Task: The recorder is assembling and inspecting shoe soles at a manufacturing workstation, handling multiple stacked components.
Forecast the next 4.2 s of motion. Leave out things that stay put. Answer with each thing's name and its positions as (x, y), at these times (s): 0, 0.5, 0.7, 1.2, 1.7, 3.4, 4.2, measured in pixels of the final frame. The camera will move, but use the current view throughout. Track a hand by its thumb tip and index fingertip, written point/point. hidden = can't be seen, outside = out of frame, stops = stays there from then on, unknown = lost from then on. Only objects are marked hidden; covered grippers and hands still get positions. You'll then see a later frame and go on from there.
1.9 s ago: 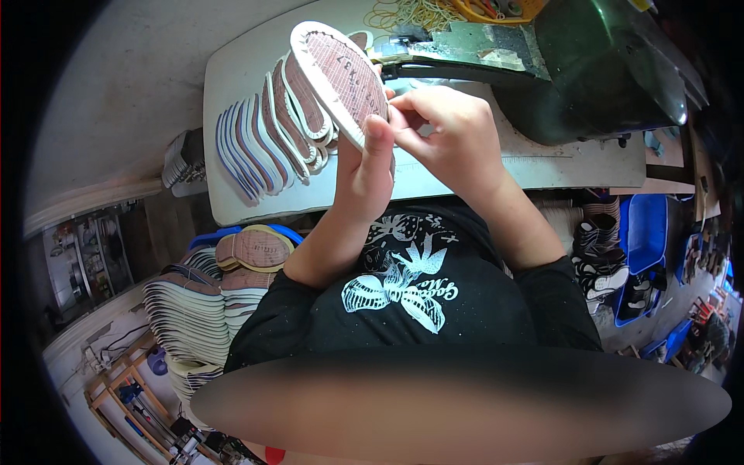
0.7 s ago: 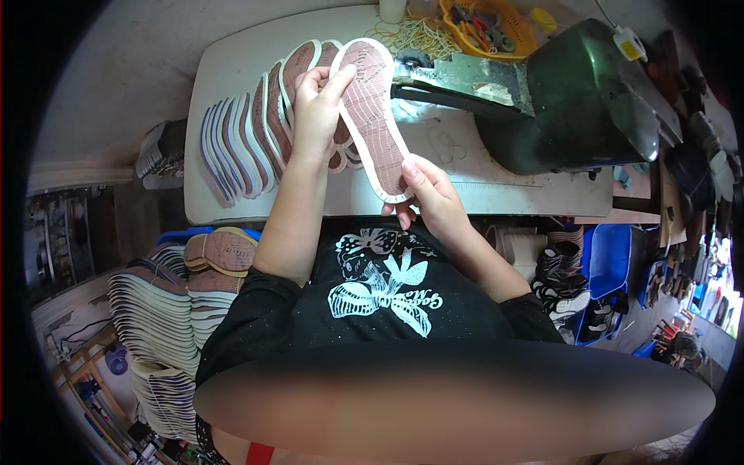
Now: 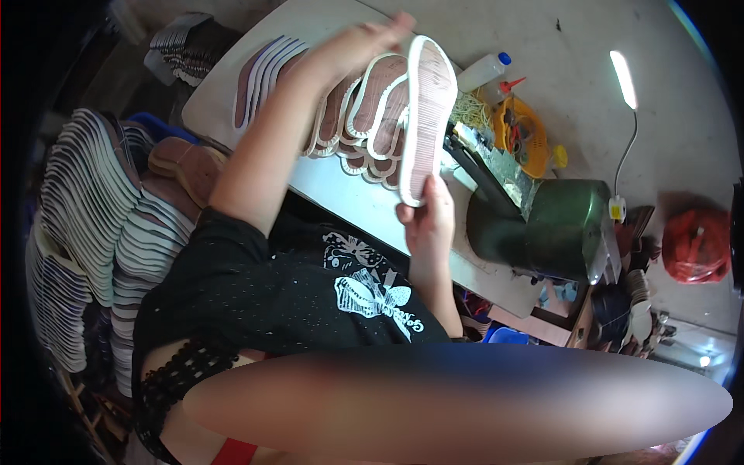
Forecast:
pink insole with white edging: (427, 119) (395, 112) stops
pink insole with white edging: (244, 88) (247, 95) (253, 103) (429, 144) (451, 199) (463, 145) (463, 120)
left hand: (406, 25)/(393, 44) (273, 74)/(245, 63) (269, 61)/(232, 33) (442, 100)/(431, 79) (473, 149)/(480, 151) (462, 103)/(446, 89) (468, 83)/(448, 52)
right hand: (437, 173)/(414, 164) (342, 214)/(335, 224) (358, 219)/(349, 225) (418, 209)/(418, 187) (470, 199)/(460, 176) (466, 174)/(450, 170) (458, 130)/(438, 122)

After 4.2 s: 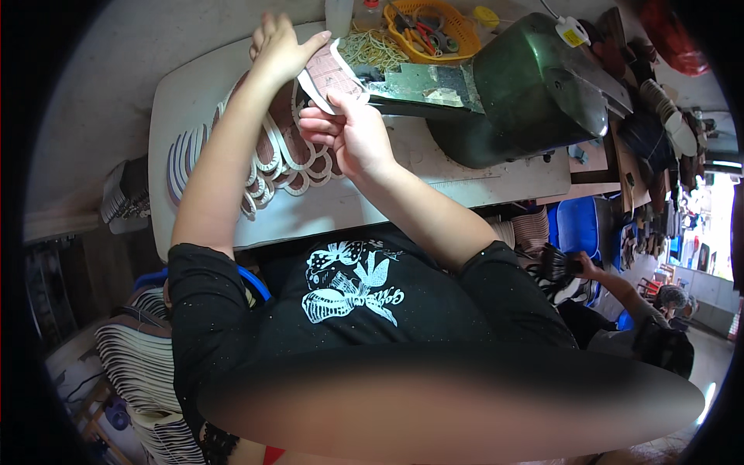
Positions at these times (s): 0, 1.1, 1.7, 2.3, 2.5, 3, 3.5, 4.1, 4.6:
pink insole with white edging: (331, 81) (285, 110) (296, 144) (354, 145) (346, 134) (325, 103) (325, 94) (291, 95) (311, 146)
left hand: (324, 37)/(289, 29) (316, 95)/(300, 98) (324, 105)/(309, 115) (338, 90)/(323, 114) (333, 77)/(316, 99) (335, 77)/(333, 73) (319, 65)/(294, 54) (314, 83)/(307, 84) (332, 105)/(315, 120)
right hand: (336, 93)/(316, 101) (354, 82)/(330, 91) (353, 86)/(332, 98) (359, 145)/(353, 148) (350, 162)/(339, 164) (345, 95)/(330, 107) (336, 112)/(319, 111) (349, 89)/(328, 96) (349, 93)/(331, 106)

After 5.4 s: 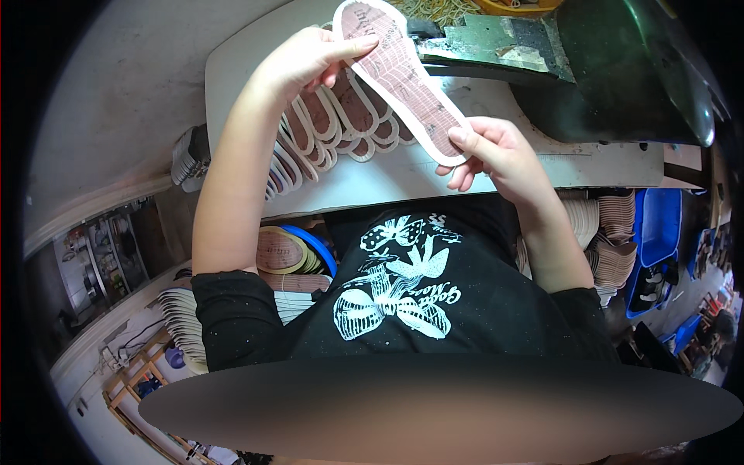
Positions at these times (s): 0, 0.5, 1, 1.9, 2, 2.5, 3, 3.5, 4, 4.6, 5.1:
pink insole with white edging: (401, 81) (371, 61) (309, 77) (268, 107) (260, 114) stops
pink insole with white edging: hidden (222, 151) (246, 152) (283, 159) (273, 191) (320, 215) (344, 141) (382, 90) (371, 60) (339, 66) (321, 65)
left hand: (372, 42)/(345, 66) outside/(358, 22) (235, 128)/(225, 144) (334, 114)/(254, 65) (302, 111)/(284, 65) (334, 104)/(366, 76) (349, 75)/(349, 69) (387, 29)/(368, 38) (370, 5)/(344, 16) (388, 43)/(371, 31) (376, 40)/(358, 39)
right hand: (451, 133)/(437, 150) (394, 78)/(403, 116) (330, 95)/(356, 134) (366, 188)/(351, 122) (383, 180)/(358, 137) (393, 117)/(372, 89) (395, 82)/(403, 96) (433, 59)/(443, 69) (424, 73)/(412, 65) (417, 48)/(394, 52) (413, 43)/(388, 52)

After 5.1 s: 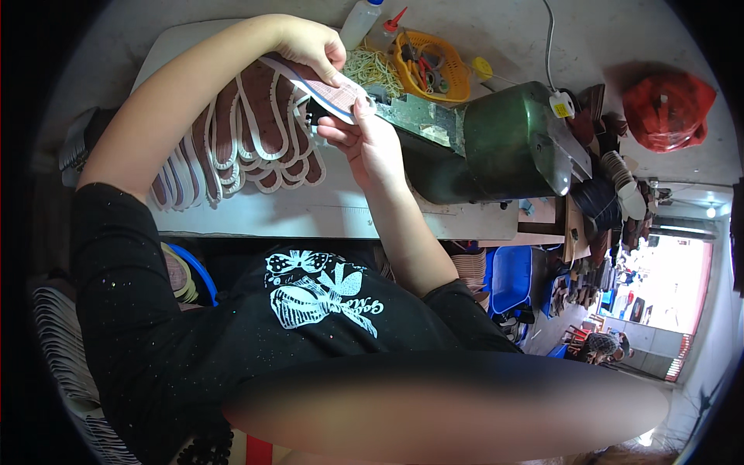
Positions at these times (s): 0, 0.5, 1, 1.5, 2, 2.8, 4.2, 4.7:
pink insole with white edging: (320, 88) (299, 93) (284, 128) (297, 157) (365, 154) (353, 104) (329, 88) (298, 99)
left hand: (337, 88)/(321, 81) (328, 92)/(308, 88) (333, 108)/(306, 109) (338, 112)/(320, 126) (357, 106)/(326, 134) (288, 51)/(279, 54) (337, 78)/(327, 70) (316, 88)/(304, 88)
right hand: (367, 101)/(340, 101) (369, 97)/(340, 96) (368, 103)/(342, 105) (365, 105)/(346, 113) (368, 165)/(355, 157) (369, 100)/(362, 90) (357, 108)/(337, 101) (362, 103)/(337, 101)

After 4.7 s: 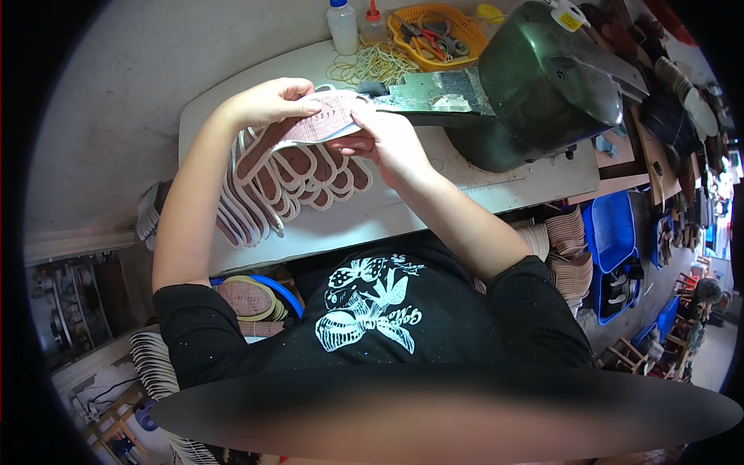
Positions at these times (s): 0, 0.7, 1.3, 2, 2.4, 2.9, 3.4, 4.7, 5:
pink insole with white edging: (305, 126) (322, 159) (356, 148) (332, 118) (273, 184) (307, 243) (267, 236) (260, 214) (255, 168)
left hand: (318, 108)/(311, 111) (328, 123)/(316, 136) (334, 112)/(316, 132) (330, 82)/(321, 91) (267, 174)/(248, 123) (308, 247)/(286, 207) (209, 171)/(216, 144) (178, 175)/(187, 166) (183, 172)/(175, 175)
right hand: (359, 105)/(339, 112) (355, 104)/(347, 122) (362, 151)/(351, 162) (344, 126)/(335, 135) (337, 206)/(332, 198) (348, 217)/(339, 202) (343, 243)/(304, 202) (339, 226)/(284, 185) (297, 184)/(295, 146)

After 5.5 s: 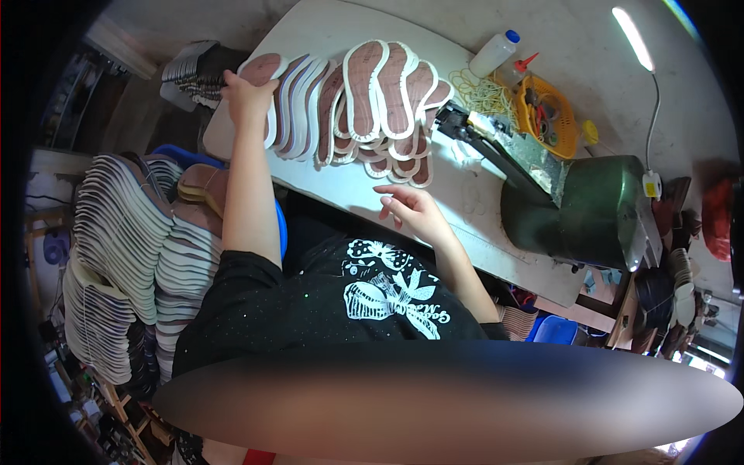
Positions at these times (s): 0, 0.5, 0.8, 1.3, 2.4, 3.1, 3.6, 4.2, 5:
pink insole with white edging: (263, 87) (454, 107) (472, 160) (466, 131) (479, 131) (465, 114) (455, 101) (421, 114) (450, 171)
left hand: (279, 80)/(226, 75) (453, 96)/(428, 64) (479, 94)/(489, 99) (482, 107)/(466, 89) (477, 90)/(454, 84) (473, 116)/(470, 106) (473, 114)/(456, 102) (467, 115)/(449, 110) (483, 120)/(454, 139)
right hand: (385, 201)/(375, 193) (424, 148)/(442, 114) (515, 160)/(481, 119) (479, 136)/(466, 141) (478, 175)/(458, 173) (485, 131)/(465, 125) (489, 134)/(463, 126) (493, 131)/(467, 125) (488, 148)/(477, 149)

